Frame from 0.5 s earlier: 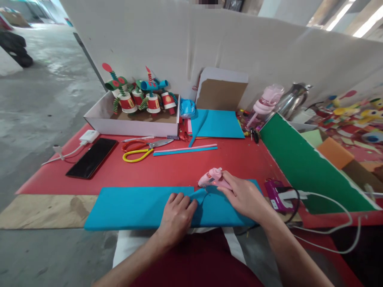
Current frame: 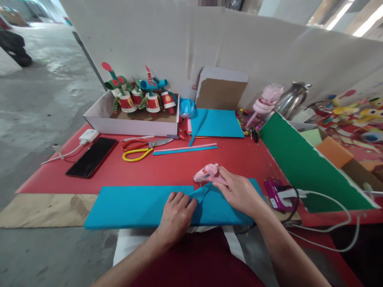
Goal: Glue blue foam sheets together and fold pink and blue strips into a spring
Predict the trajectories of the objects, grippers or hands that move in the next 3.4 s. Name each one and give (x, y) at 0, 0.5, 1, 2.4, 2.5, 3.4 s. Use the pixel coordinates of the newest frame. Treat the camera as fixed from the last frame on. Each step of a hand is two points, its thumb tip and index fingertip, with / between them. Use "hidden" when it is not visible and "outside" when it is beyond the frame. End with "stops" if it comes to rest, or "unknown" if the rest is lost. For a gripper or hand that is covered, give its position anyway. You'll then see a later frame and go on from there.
pink hot glue gun: (209, 174) (205, 174) (211, 175) (206, 179) (207, 179) (235, 169)
left hand: (193, 203)/(194, 205) (193, 202)/(194, 205) (193, 202)/(194, 205) (193, 203)/(194, 204) (193, 203)/(194, 204) (207, 228)/(207, 191)
right hand: (216, 182)/(212, 175) (210, 181)/(207, 173) (216, 183)/(213, 176) (213, 187)/(208, 178) (213, 187)/(208, 178) (239, 177)/(238, 179)

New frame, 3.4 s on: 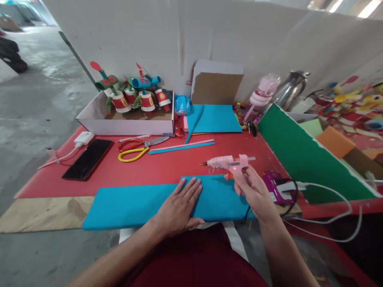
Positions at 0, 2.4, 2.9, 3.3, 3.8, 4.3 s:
pink hot glue gun: (230, 163) (317, 204) (267, 173) (249, 147) (250, 155) (250, 155)
pink strip: (182, 145) (182, 145) (182, 145) (182, 145) (187, 144) (193, 144)
blue strip: (182, 148) (182, 148) (182, 148) (182, 148) (187, 148) (191, 147)
right hand: (235, 172)/(234, 174) (327, 222)/(316, 216) (262, 180)/(265, 179) (247, 153)/(244, 155) (229, 151)/(229, 148) (203, 147)/(202, 158)

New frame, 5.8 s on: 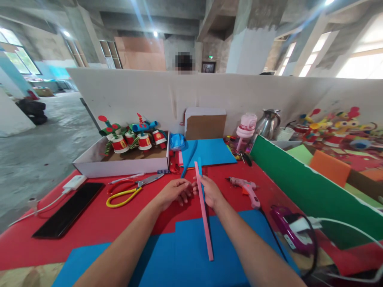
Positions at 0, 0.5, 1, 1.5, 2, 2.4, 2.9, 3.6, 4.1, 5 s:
pink strip: (204, 210) (196, 227) (208, 207) (207, 209) (204, 209) (205, 210) (204, 209) (206, 210) stops
blue strip: (203, 191) (199, 212) (203, 205) (202, 206) (201, 204) (201, 207) (200, 208) (201, 206) stops
red utility knife: (173, 164) (173, 164) (173, 164) (173, 164) (174, 161) (175, 159) (157, 197) (129, 214) stops
left hand: (193, 181)/(190, 188) (191, 178)/(187, 187) (190, 190)/(194, 192) (183, 184)/(186, 186) (175, 171)/(177, 169) (177, 167)/(178, 168) (153, 200)/(155, 198) (166, 172)/(167, 175) unknown
right hand: (198, 174)/(194, 178) (182, 186)/(184, 191) (201, 173)/(200, 174) (197, 176)/(198, 177) (197, 176)/(197, 177) (196, 175)/(198, 178) (197, 175)/(198, 178) (196, 174)/(197, 178) stops

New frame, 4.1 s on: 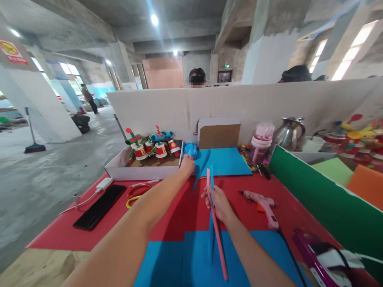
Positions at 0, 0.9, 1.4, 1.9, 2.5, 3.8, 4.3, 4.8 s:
blue strip: (211, 218) (211, 217) (212, 225) (216, 221) (213, 224) stops
red utility knife: (142, 217) (142, 217) (142, 217) (142, 217) (142, 217) (142, 217) (146, 208) (162, 195)
translucent glue sticks: (143, 183) (143, 183) (147, 182) (172, 184) (208, 187) (209, 184) stops
scissors with red and yellow handles: (137, 194) (137, 194) (137, 194) (137, 194) (137, 194) (147, 191) (141, 193) (141, 193)
right hand: (205, 184)/(206, 189) (202, 184)/(205, 189) (195, 191)/(197, 194) (206, 182)/(206, 187) (201, 185)/(202, 189) stops

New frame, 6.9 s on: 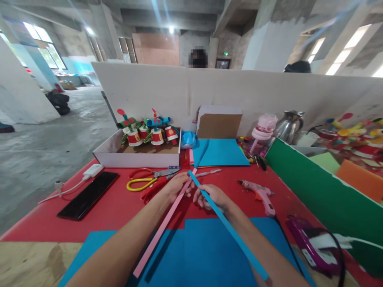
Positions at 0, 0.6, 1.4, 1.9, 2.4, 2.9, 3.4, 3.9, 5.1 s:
pink strip: (165, 224) (166, 226) (174, 236) (175, 236) (173, 229) (172, 229) (173, 230) (170, 228) (167, 229)
blue strip: (226, 223) (213, 223) (210, 233) (210, 235) (204, 234) (203, 233) (195, 211) (187, 233) (225, 234)
blue strip: (202, 155) (202, 155) (202, 155) (202, 155) (202, 155) (206, 155) (232, 163) (221, 168) (221, 168)
left hand: (195, 177)/(193, 180) (200, 178)/(197, 184) (160, 175)/(165, 173) (172, 169)/(174, 168) (182, 169)/(186, 170) (195, 170)/(193, 168) (207, 168)/(210, 167) (201, 174)/(200, 179) (192, 182)/(188, 181)
right hand: (196, 185)/(195, 201) (196, 180)/(201, 185) (197, 182)/(198, 182) (198, 182)/(200, 183) (200, 178)/(200, 180) (200, 178)/(203, 183) (201, 180)/(201, 183) (199, 178)/(198, 180) (196, 183)/(199, 194)

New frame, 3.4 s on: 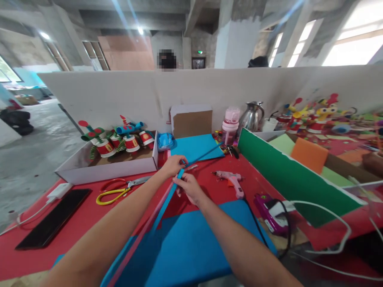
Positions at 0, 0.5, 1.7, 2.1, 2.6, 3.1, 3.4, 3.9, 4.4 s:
pink hot glue gun: (232, 179) (232, 179) (232, 179) (232, 179) (231, 178) (223, 164) (192, 167) (192, 165) (196, 165)
pink strip: (147, 230) (145, 229) (145, 231) (143, 229) (139, 231) (143, 227) (139, 230) (156, 216) (119, 216)
blue strip: (165, 207) (159, 229) (198, 222) (193, 225) stops
blue strip: (203, 155) (197, 162) stops
left hand: (182, 165)/(186, 163) (173, 171)/(174, 176) (167, 181)/(163, 180) (167, 180)/(165, 182) (167, 181)/(164, 183) (166, 181)/(164, 183) (167, 181)/(163, 183) (167, 170)/(163, 172) (144, 163)/(139, 165)
right hand: (171, 177)/(174, 180) (172, 176)/(174, 178) (171, 181)/(175, 191) (178, 176)/(181, 176) (234, 184)/(237, 180) (223, 177)/(226, 169) (192, 180)/(196, 176) (186, 168)/(195, 177) (190, 168)/(198, 178)

